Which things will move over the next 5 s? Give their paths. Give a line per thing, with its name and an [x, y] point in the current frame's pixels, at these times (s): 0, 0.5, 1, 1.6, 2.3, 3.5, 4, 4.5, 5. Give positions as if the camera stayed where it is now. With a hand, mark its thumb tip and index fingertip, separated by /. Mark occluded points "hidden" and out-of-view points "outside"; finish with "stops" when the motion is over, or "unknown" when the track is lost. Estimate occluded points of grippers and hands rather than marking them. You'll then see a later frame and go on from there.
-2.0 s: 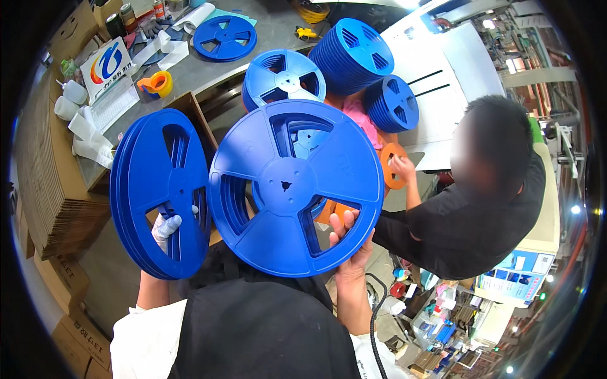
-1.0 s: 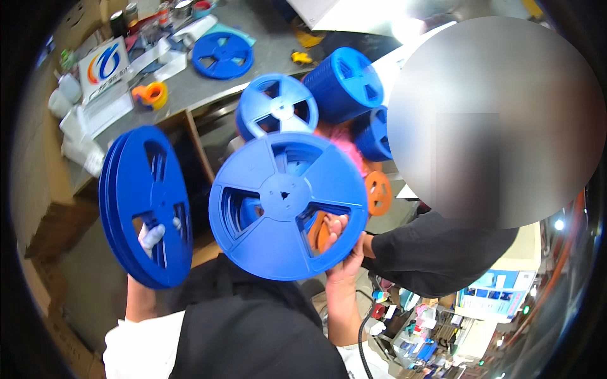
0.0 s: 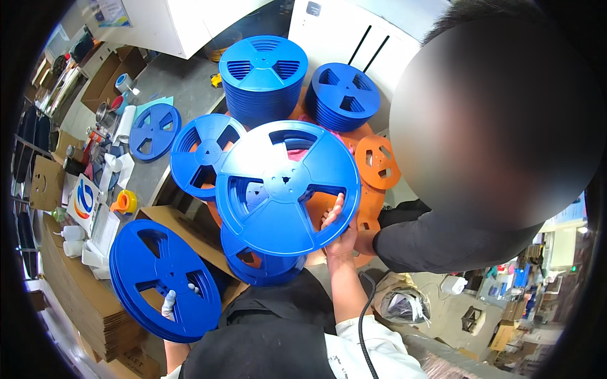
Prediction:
stack of blue plastic reels: [286, 183] [289, 183] [288, 183] [283, 189] [287, 193] [239, 256] [240, 270] [241, 273] [226, 272]
right hand: [358, 208]/[342, 194] [357, 208]/[347, 196] [358, 212]/[348, 197] [355, 211]/[342, 198] [357, 217]/[341, 202] [297, 251]/[280, 242] [284, 270]/[269, 258] [291, 285]/[276, 268] [316, 298]/[281, 283]

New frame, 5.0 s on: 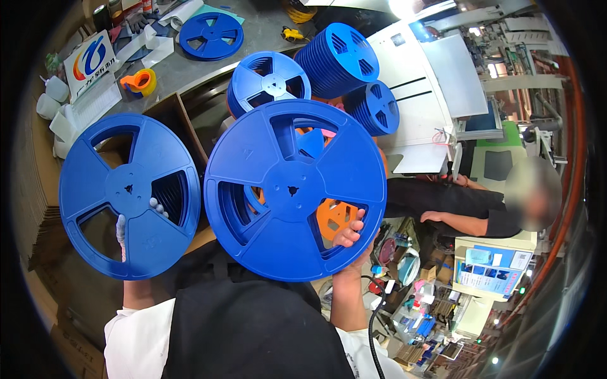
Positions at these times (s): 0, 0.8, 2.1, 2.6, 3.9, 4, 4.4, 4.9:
stack of blue plastic reels: [293, 190] [295, 183] [183, 187] [198, 183] [208, 203] [206, 198] [192, 197] [233, 204]
blue plastic reel: [130, 191] [205, 184] hidden hidden hidden hidden hidden hidden
blue plastic reel: hidden hidden [177, 182] [181, 181] [192, 203] [184, 197] [185, 193] [122, 202]
left hand: [123, 215]/[153, 199] [210, 217]/[190, 170] [201, 211]/[164, 179] [171, 207]/[148, 174] [217, 251]/[217, 231] [183, 238]/[180, 218] [204, 223]/[177, 195] [118, 237]/[131, 210]
right hand: [380, 228]/[360, 210] [384, 226]/[359, 206] [235, 217]/[236, 205] [265, 212]/[259, 200] [252, 215]/[258, 197] [258, 217]/[261, 202] [231, 227]/[234, 205] [266, 211]/[267, 195]

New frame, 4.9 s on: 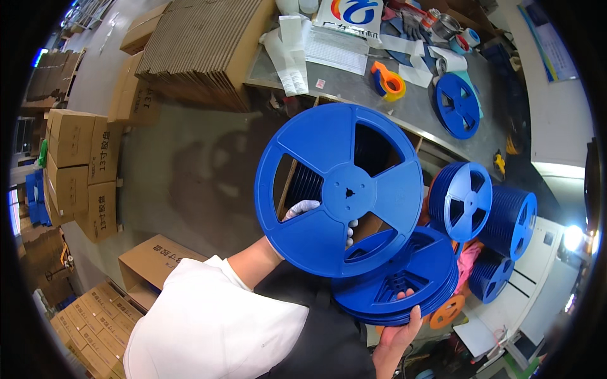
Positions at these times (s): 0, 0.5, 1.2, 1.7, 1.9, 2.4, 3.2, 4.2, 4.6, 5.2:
stack of blue plastic reels: [396, 275] [390, 266] [386, 281] [405, 269] [409, 262] [415, 262] [411, 278] [394, 265] [400, 270] [394, 269]
blue plastic reel: [345, 192] [324, 170] [338, 165] hidden hidden hidden hidden hidden hidden hidden
blue plastic reel: hidden hidden hidden [403, 264] [408, 259] [426, 262] [383, 208] [332, 190] [346, 194] [321, 156]
left hand: [307, 209]/[343, 206] [310, 184]/[330, 187] [337, 170]/[338, 174] [350, 210]/[357, 197] [385, 285]/[406, 274] [374, 229]/[390, 214] [361, 216]/[386, 230] [338, 209]/[315, 184] [350, 217]/[330, 185] [322, 160]/[323, 161]
right hand: [416, 307]/[419, 291] [407, 312]/[408, 297] [385, 327]/[392, 315] [422, 327]/[422, 313] [431, 326]/[428, 309] [440, 327]/[439, 307] [424, 304]/[417, 293] [421, 296]/[413, 287] [421, 299]/[413, 290] [412, 303]/[407, 296]

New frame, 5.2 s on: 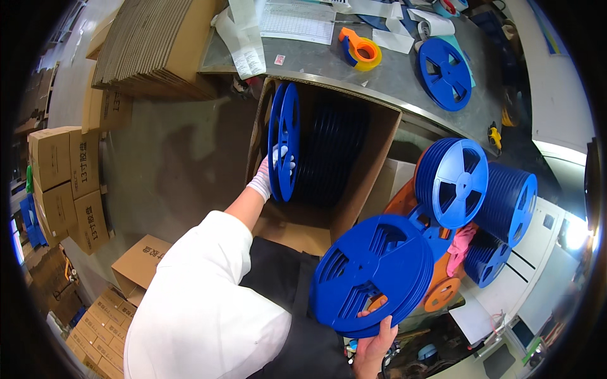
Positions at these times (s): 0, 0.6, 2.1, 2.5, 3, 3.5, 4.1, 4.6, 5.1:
stack of blue plastic reels: [370, 273] [374, 273] [359, 283] [359, 284] [357, 283] [386, 269] [391, 299] [385, 296] [373, 278]
blue plastic reel: [285, 142] [301, 158] hidden hidden hidden hidden hidden hidden hidden
blue plastic reel: hidden hidden [357, 281] [358, 283] [355, 280] [387, 267] [342, 239] [335, 228] [277, 163]
left hand: [285, 147]/[288, 147] [295, 151]/[307, 160] [343, 305]/[373, 307] [351, 305]/[380, 305] [364, 321]/[387, 315] [290, 203]/[292, 180] [317, 263]/[346, 252] [303, 235]/[344, 247] [274, 178]/[278, 168]
right hand: [390, 313]/[386, 302] [399, 317]/[389, 303] [409, 349]/[388, 323] [408, 349]/[385, 326] [408, 345]/[383, 321] [432, 335]/[423, 314] [402, 339]/[396, 309] [411, 326]/[401, 306] [405, 318]/[398, 306]

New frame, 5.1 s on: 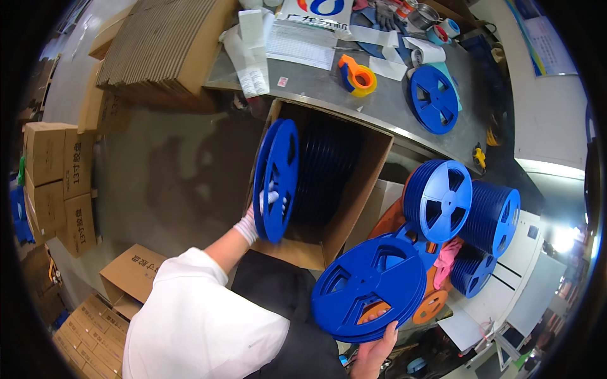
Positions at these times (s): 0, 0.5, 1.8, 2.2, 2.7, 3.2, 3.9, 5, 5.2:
stack of blue plastic reels: [367, 286] [368, 286] [375, 268] [389, 297] [387, 309] [383, 297] [364, 283] [377, 267] [390, 276]
blue plastic reel: [279, 180] [294, 166] hidden hidden hidden hidden hidden hidden hidden
blue plastic reel: hidden hidden [376, 265] [370, 266] [366, 252] [351, 227] [289, 161] hidden hidden
left hand: [276, 193]/[279, 185] [294, 172]/[297, 175] [318, 239]/[328, 221] [350, 288]/[361, 258] [337, 254]/[371, 270] [322, 227]/[362, 240] [287, 166]/[292, 172] [329, 242]/[338, 214] [335, 252]/[354, 235]
right hand: [399, 321]/[392, 311] [399, 324]/[388, 316] [404, 326]/[402, 314] [409, 343]/[400, 314] [413, 335]/[402, 320] [415, 323]/[403, 307] [397, 321]/[383, 310] [409, 318]/[407, 305] [411, 321]/[409, 307]

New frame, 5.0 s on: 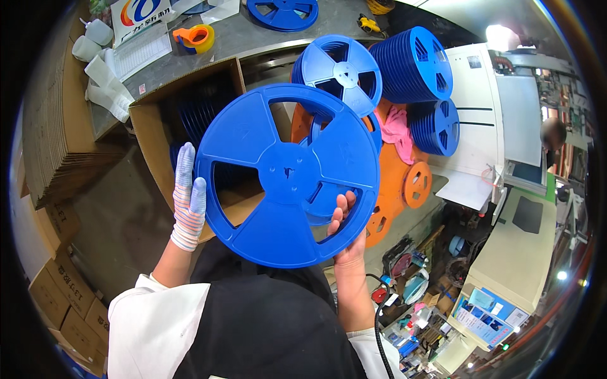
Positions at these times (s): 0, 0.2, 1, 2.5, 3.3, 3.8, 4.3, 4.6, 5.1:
stack of blue plastic reels: [287, 172] [292, 171] [249, 172] [176, 169] [175, 174] [190, 145] hidden hidden hidden
blue plastic reel: [340, 142] [340, 142] [340, 142] [340, 142] [340, 142] [340, 142] [342, 138] [347, 144] [321, 171]
left hand: [201, 178]/[192, 150] [217, 182]/[214, 156] [221, 185]/[269, 184] [178, 175]/[185, 170] [178, 184]/[184, 177] [187, 151]/[194, 148] [198, 202]/[198, 198] [259, 195]/[261, 186] [282, 168]/[275, 165]
right hand: [368, 204]/[348, 192] [372, 207]/[351, 192] [375, 213]/[372, 195] [222, 139]/[223, 135] [195, 116]/[195, 103] [193, 127]/[193, 111] [315, 162]/[331, 144] [332, 188]/[347, 167] [281, 216]/[297, 187]

